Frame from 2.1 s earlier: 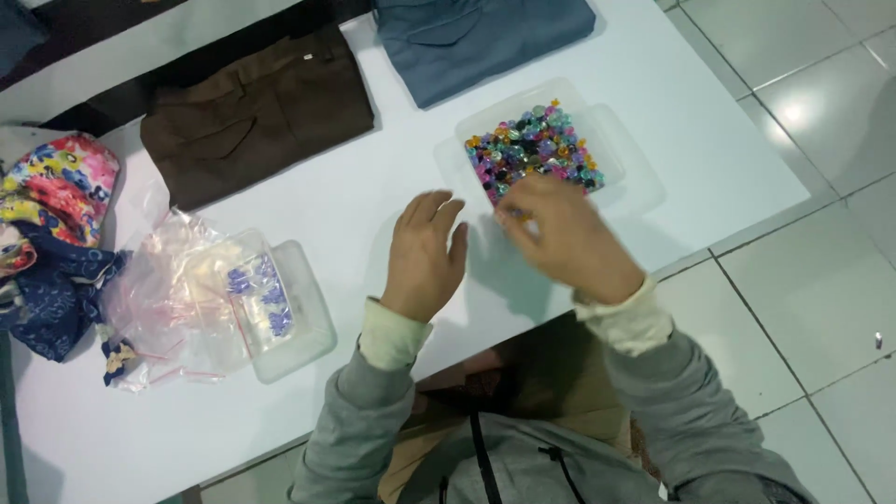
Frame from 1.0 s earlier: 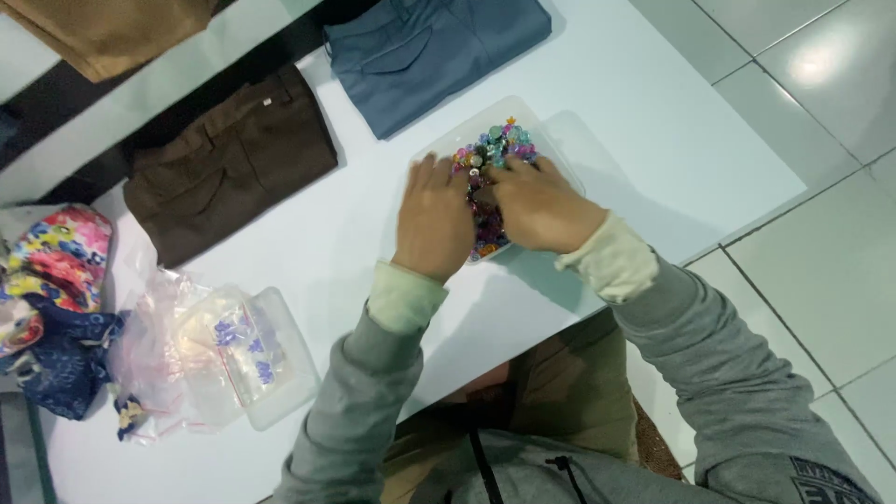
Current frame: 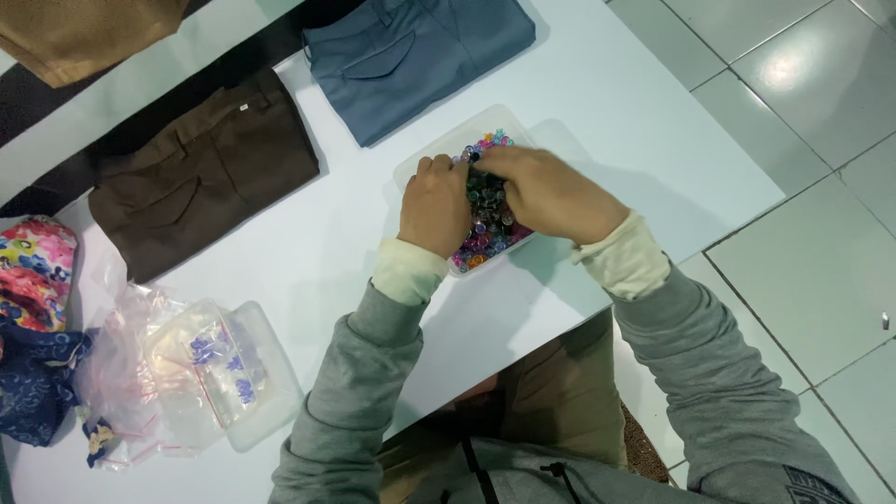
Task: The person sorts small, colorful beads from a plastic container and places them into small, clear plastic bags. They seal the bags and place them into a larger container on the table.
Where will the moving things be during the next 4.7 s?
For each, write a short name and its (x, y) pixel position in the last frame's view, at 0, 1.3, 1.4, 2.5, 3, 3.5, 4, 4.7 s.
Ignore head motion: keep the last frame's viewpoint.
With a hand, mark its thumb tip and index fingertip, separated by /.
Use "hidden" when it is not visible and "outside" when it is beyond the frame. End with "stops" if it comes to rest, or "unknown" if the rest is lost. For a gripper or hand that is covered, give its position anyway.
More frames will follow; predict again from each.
left hand: (458, 192)/(460, 173) (436, 198)/(451, 171) (432, 195)/(445, 177) (450, 184)/(450, 163) (425, 202)/(425, 184) (415, 212)/(416, 196) (464, 219)/(469, 209) (457, 244)/(463, 236)
right hand: (507, 185)/(471, 168) (489, 220)/(482, 222) (485, 202)/(482, 207) (452, 170)/(445, 179) (465, 204)/(462, 202) (440, 212)/(433, 200) (514, 210)/(493, 203) (473, 175)/(469, 170)

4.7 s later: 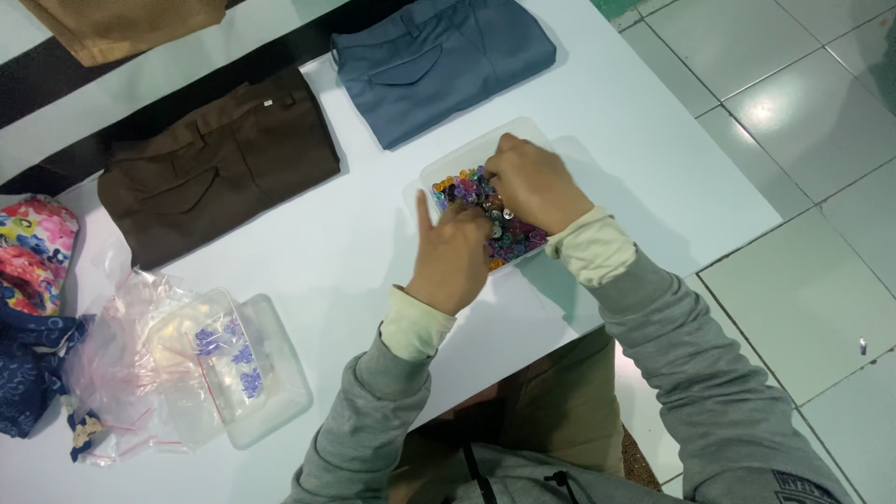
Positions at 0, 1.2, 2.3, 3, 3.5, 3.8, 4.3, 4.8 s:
small translucent purple bead: hidden (468, 207) hidden (331, 231) (337, 227) stops
left hand: (480, 248)/(485, 242) (468, 216)/(470, 198) (339, 240)/(330, 229) (328, 240)/(324, 232) (331, 243)/(320, 233) (342, 255)/(318, 239) (403, 325)/(393, 311) (446, 255)/(454, 241)
right hand: (496, 185)/(491, 180) (480, 217)/(471, 204) (340, 225)/(336, 218) (334, 234)/(331, 227) (340, 234)/(337, 220) (354, 240)/(349, 215) (417, 353)/(404, 332) (504, 254)/(502, 260)

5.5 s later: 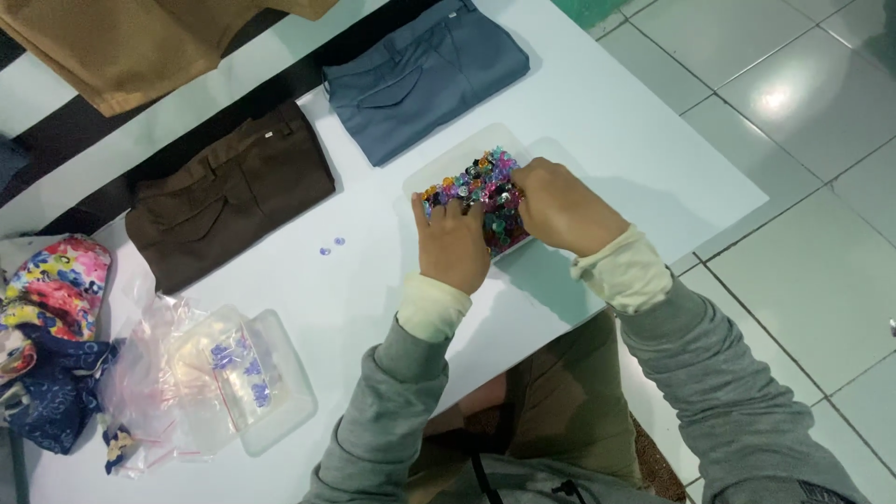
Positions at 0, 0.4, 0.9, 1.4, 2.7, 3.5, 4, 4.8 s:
left hand: (472, 235)/(476, 212) (449, 209)/(462, 197) (468, 225)/(473, 212) (456, 214)/(460, 196) (472, 198)/(475, 180) (450, 210)/(454, 202) (449, 212)/(449, 203) (441, 205)/(441, 191)
right hand: (528, 195)/(518, 183) (513, 219)/(506, 230) (519, 187)/(518, 180) (506, 184)/(498, 181) (483, 185)/(465, 151) (489, 186)/(483, 174) (494, 186)/(492, 183) (502, 168)/(492, 165)

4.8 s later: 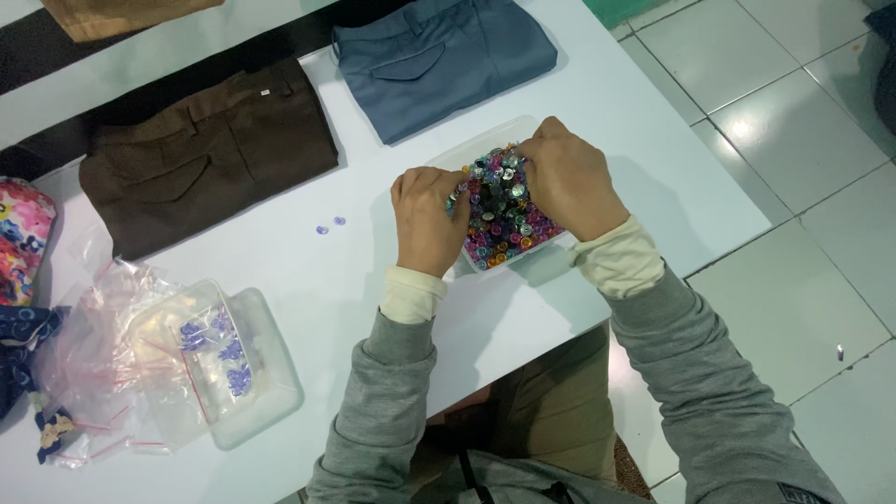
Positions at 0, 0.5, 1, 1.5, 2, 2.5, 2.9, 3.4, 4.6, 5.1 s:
left hand: (464, 195)/(466, 180) (470, 205)/(477, 194) (465, 200)/(470, 188) (467, 203)/(472, 186) (457, 207)/(464, 208) (507, 190)/(508, 192) (489, 191)/(495, 182) (404, 216)/(404, 208) (335, 249)/(331, 242) (336, 248)/(332, 241)
right hand: (533, 165)/(522, 161) (513, 194)/(501, 185) (510, 185)/(504, 188) (504, 184)/(492, 156) (506, 180)/(496, 164) (519, 157)/(515, 146) (520, 161)/(515, 147) (521, 165)/(517, 150) (344, 236)/(335, 224) (343, 237)/(338, 232)

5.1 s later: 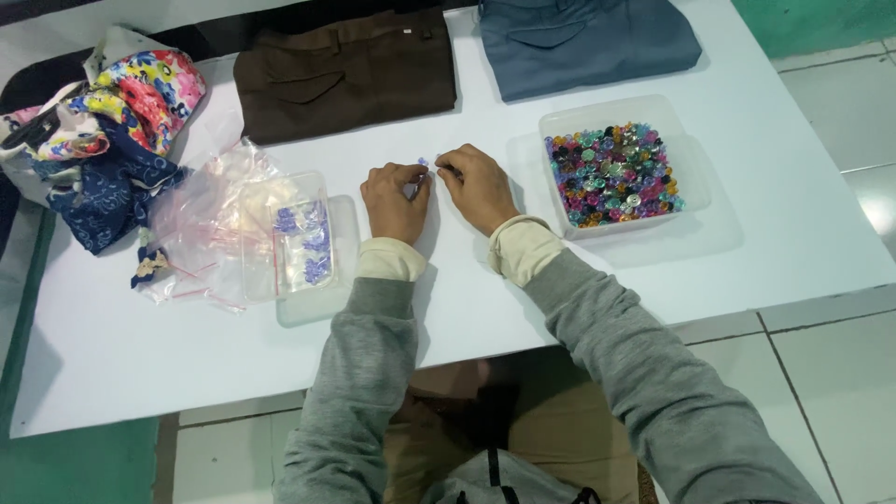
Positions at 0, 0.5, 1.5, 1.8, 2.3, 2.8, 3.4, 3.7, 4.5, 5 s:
small translucent purple bead: hidden (416, 182) (415, 182) (418, 180) (431, 177) (431, 177) (432, 174) (434, 172) (427, 173) (427, 173)
left hand: (427, 183)/(426, 175) (428, 182)/(426, 173) (429, 182)/(422, 173) (429, 182)/(422, 172) (414, 182)/(414, 164) (420, 166)/(417, 157) (421, 169)/(418, 169) (425, 173)/(420, 173) (427, 178)/(423, 176) (426, 178)/(423, 168)
right hand: (440, 170)/(436, 164) (441, 170)/(436, 167) (441, 178)/(441, 162) (441, 178)/(442, 163) (458, 162)/(449, 151) (448, 159)/(443, 152) (448, 160)/(444, 157) (449, 165)/(451, 156) (465, 200)/(463, 188) (464, 204)/(461, 190)

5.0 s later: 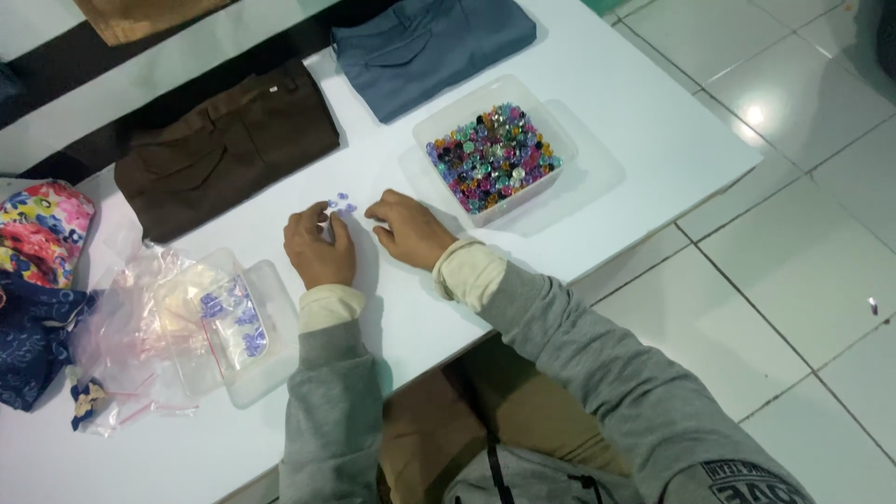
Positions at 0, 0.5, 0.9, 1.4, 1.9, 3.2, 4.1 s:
left hand: (334, 217)/(327, 208) (420, 177)/(423, 159) (423, 140)/(445, 127) (468, 128)/(466, 127) (491, 167)/(497, 158) (430, 141)/(444, 131) (445, 126)/(446, 115)
right hand: (376, 228)/(369, 216) (475, 159)/(466, 144) (455, 155)/(455, 156) (477, 130)/(470, 122) (520, 142)/(499, 130) (479, 141)/(464, 132) (471, 149)/(465, 135)

